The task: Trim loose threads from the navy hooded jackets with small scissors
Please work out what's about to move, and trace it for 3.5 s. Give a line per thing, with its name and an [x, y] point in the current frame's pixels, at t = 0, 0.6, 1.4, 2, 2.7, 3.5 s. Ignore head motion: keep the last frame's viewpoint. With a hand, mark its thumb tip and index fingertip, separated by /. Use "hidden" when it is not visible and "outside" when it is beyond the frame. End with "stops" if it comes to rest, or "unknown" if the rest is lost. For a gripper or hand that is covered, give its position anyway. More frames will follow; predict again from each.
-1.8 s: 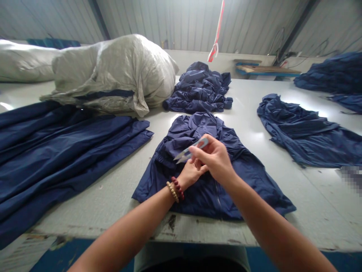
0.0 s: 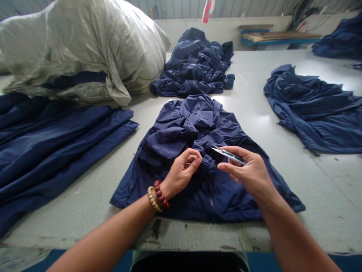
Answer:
small blue-grey thread snips: [228, 156] [217, 166] [325, 191] outside [288, 174] [244, 167]
navy hooded zip jacket: [204, 162] [204, 162] [204, 162] [204, 162] [204, 162] [201, 176]
left hand: [204, 159]/[200, 161] [207, 165]/[205, 165] [286, 187]/[289, 184] [338, 194]/[344, 192] [220, 178]/[223, 164] [215, 187]/[202, 176]
right hand: [216, 164]/[218, 153] [208, 168]/[207, 166] [312, 187]/[300, 183] outside [275, 172]/[263, 172] [241, 182]/[228, 170]

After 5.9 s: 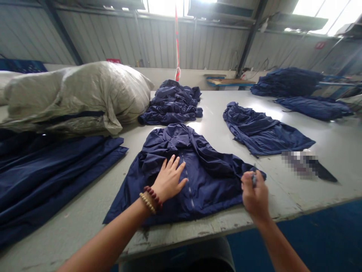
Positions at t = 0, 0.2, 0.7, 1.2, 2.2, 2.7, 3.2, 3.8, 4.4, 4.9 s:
small blue-grey thread snips: [255, 178] [211, 167] [203, 137] [190, 133] [191, 115] [190, 123] [188, 122] [190, 110] [176, 118] [171, 117]
navy hooded zip jacket: [184, 178] [183, 176] [180, 181] [178, 167] [177, 153] [177, 153] [176, 151] [173, 139] [172, 137] [169, 132]
left hand: [185, 180]/[185, 163] [184, 180]/[182, 164] [169, 182]/[164, 167] [172, 147]/[172, 139] [163, 124]/[163, 125] [158, 120]/[161, 121] [161, 118]/[158, 121] [158, 110]/[156, 111] [152, 103]/[148, 105] [151, 99]/[148, 101]
right hand: [237, 173]/[237, 179] [203, 165]/[207, 169] [194, 145]/[201, 140] [184, 135]/[186, 135] [183, 116]/[189, 118] [182, 128]/[188, 126] [183, 129]/[187, 127] [185, 117]/[190, 118] [174, 127]/[176, 124] [170, 124]/[172, 120]

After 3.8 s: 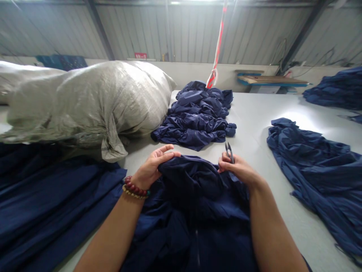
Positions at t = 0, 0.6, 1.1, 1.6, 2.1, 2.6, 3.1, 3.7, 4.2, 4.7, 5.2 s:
small blue-grey thread snips: [230, 153] [204, 162] [195, 163] [230, 149] [232, 148] [216, 161] [206, 159] [195, 163] [195, 161] [198, 161] [200, 160]
left hand: [175, 154]/[173, 148] [166, 145]/[160, 143] [165, 144]/[159, 143] [188, 168]/[185, 169] [184, 160]/[178, 170] [148, 135]/[155, 140] unknown
right hand: [221, 167]/[228, 165] [198, 179]/[202, 174] [192, 176]/[197, 172] [214, 161]/[226, 159] [221, 160]/[229, 159] [199, 175]/[210, 168] [196, 172]/[204, 169] [186, 175]/[192, 171] [184, 174]/[192, 170] [187, 171]/[193, 168] [190, 170]/[196, 165]

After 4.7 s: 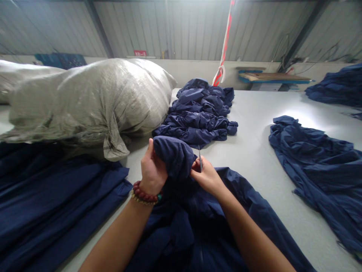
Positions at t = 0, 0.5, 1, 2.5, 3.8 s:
small blue-grey thread snips: [200, 159] [202, 159] [238, 147] [246, 147] [221, 157]
left hand: [153, 137]/[164, 139] [153, 138]/[162, 140] [157, 141]/[156, 143] [188, 147]/[189, 150] [203, 178]/[211, 175]
right hand: [189, 170]/[195, 167] [192, 168]/[199, 163] [229, 160]/[233, 154] [219, 147]/[236, 151] [207, 164]/[214, 162]

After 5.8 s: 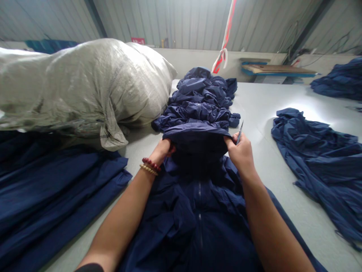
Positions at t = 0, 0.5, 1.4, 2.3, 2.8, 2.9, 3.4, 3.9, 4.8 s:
small blue-grey thread snips: [240, 134] [242, 136] [206, 145] [228, 173] [211, 155] [210, 152] [218, 179] outside [240, 261]
navy hooded zip jacket: [200, 210] [200, 210] [200, 206] [199, 200] [198, 203] [199, 203] [196, 209] [202, 267] outside
right hand: [225, 137]/[234, 142] [223, 135]/[234, 139] [205, 156]/[205, 146] [214, 152]/[224, 163] [208, 154]/[211, 156] [211, 153]/[213, 155] [220, 162]/[223, 175] [251, 236]/[255, 259] [239, 266]/[237, 260]

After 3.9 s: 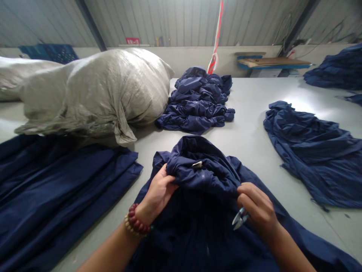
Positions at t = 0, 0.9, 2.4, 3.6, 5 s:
small blue-grey thread snips: [240, 218] [231, 214] [221, 226] [213, 227] [222, 233]
navy hooded zip jacket: [204, 215] [210, 261] [206, 259] [206, 262] outside
left hand: [180, 177]/[179, 165] [208, 221]/[208, 212] [195, 208]/[197, 211] [198, 211]/[198, 213] [210, 233]/[209, 232]
right hand: [237, 196]/[240, 209] [230, 216]/[229, 216] [212, 225]/[214, 217] [209, 227]/[206, 218] [212, 235]/[212, 230]

